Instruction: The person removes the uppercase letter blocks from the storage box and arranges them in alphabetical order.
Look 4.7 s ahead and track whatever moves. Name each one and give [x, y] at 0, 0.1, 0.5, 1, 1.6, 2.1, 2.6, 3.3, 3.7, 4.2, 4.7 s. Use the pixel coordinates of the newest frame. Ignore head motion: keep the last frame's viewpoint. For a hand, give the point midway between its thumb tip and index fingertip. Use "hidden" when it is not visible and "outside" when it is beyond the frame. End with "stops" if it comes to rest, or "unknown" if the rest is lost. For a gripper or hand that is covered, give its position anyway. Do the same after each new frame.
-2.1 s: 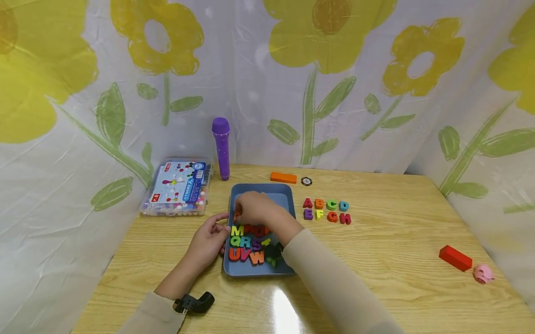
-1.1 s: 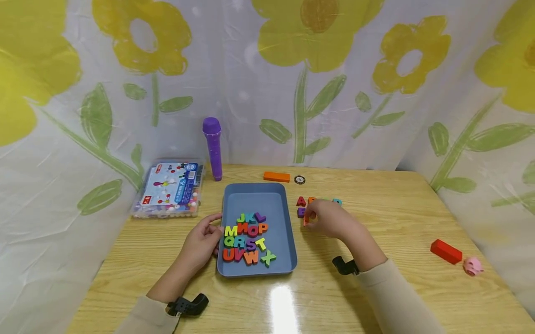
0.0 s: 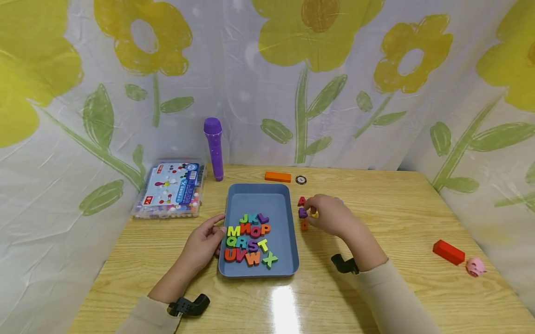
green letter J block: [243, 219] [243, 219] [243, 219] [243, 219] [242, 216] [242, 215] [286, 192] [315, 224] stops
right hand: [298, 215] [293, 209] [249, 204] [239, 217] [236, 216] [236, 215] [280, 195] [308, 223] [307, 226] [292, 208] [249, 210]

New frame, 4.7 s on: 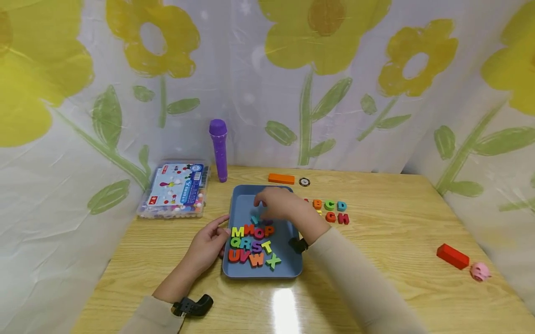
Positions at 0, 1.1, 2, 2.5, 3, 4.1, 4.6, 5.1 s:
light blue letter K block: [256, 219] [301, 196] [331, 229] stops
purple letter L block: [267, 221] [267, 221] [267, 221] [267, 221] [267, 221] [267, 218] [279, 207] [344, 220]
right hand: [252, 211] [297, 200] [326, 230] [326, 225] [285, 204] [266, 221] [278, 211] [338, 223]

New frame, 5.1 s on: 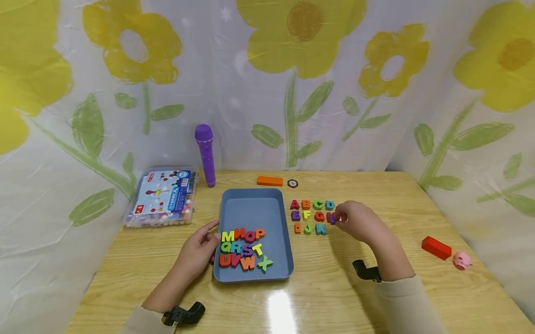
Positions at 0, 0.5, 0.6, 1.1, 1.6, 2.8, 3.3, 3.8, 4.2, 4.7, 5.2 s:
purple letter L block: [332, 219] [335, 230] stops
yellow letter M block: [227, 237] [227, 237] [227, 237] [227, 237] [227, 237] [244, 211] [304, 231] [299, 241] stops
right hand: [326, 222] [331, 232] [331, 233] [299, 217] [227, 231] [244, 214] [299, 234] [297, 242] [290, 228] [239, 217] [236, 231]

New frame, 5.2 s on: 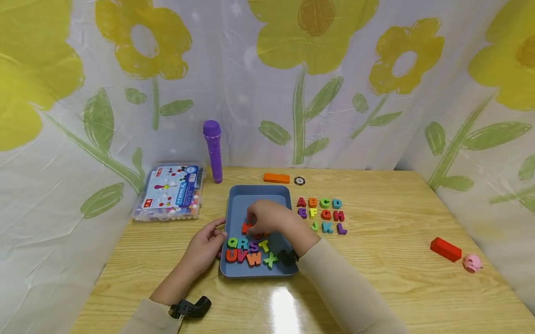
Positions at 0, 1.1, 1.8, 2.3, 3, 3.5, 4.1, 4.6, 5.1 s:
red letter N block: [247, 228] [280, 204] [322, 237] stops
right hand: [243, 228] [276, 210] [315, 238] [313, 240] [287, 219] [256, 231] [255, 225] [251, 219] [250, 226]

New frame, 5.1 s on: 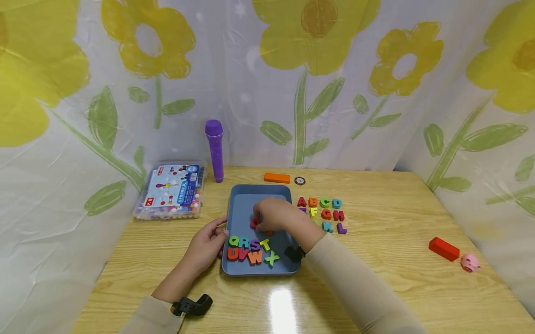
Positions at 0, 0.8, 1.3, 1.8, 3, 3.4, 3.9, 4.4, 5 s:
crimson letter O block: [254, 224] [280, 208] [333, 220] [331, 236] stops
orange letter P block: [271, 228] [271, 228] [271, 228] [271, 228] [271, 228] [271, 228] [271, 228] [270, 227] [326, 205]
right hand: [251, 225] [275, 212] [324, 222] [324, 237] [281, 211] [259, 210] [267, 225] [267, 226] [311, 211]

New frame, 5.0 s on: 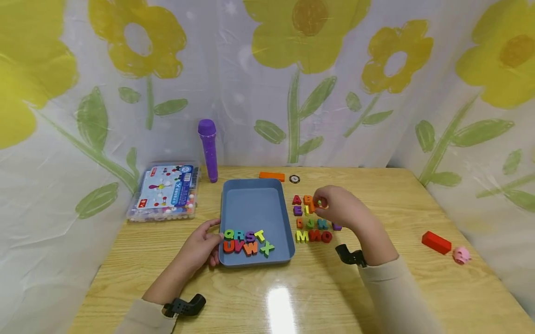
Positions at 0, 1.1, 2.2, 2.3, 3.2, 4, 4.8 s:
orange letter P block: [321, 203] [341, 237] [341, 237] [341, 237] [341, 237] hidden hidden
green letter Q block: [229, 234] [229, 234] [229, 234] [229, 234] [227, 231] [262, 204] [307, 249]
right hand: [306, 209] [333, 236] [256, 213] [244, 217] [227, 232] [258, 209] [301, 250]

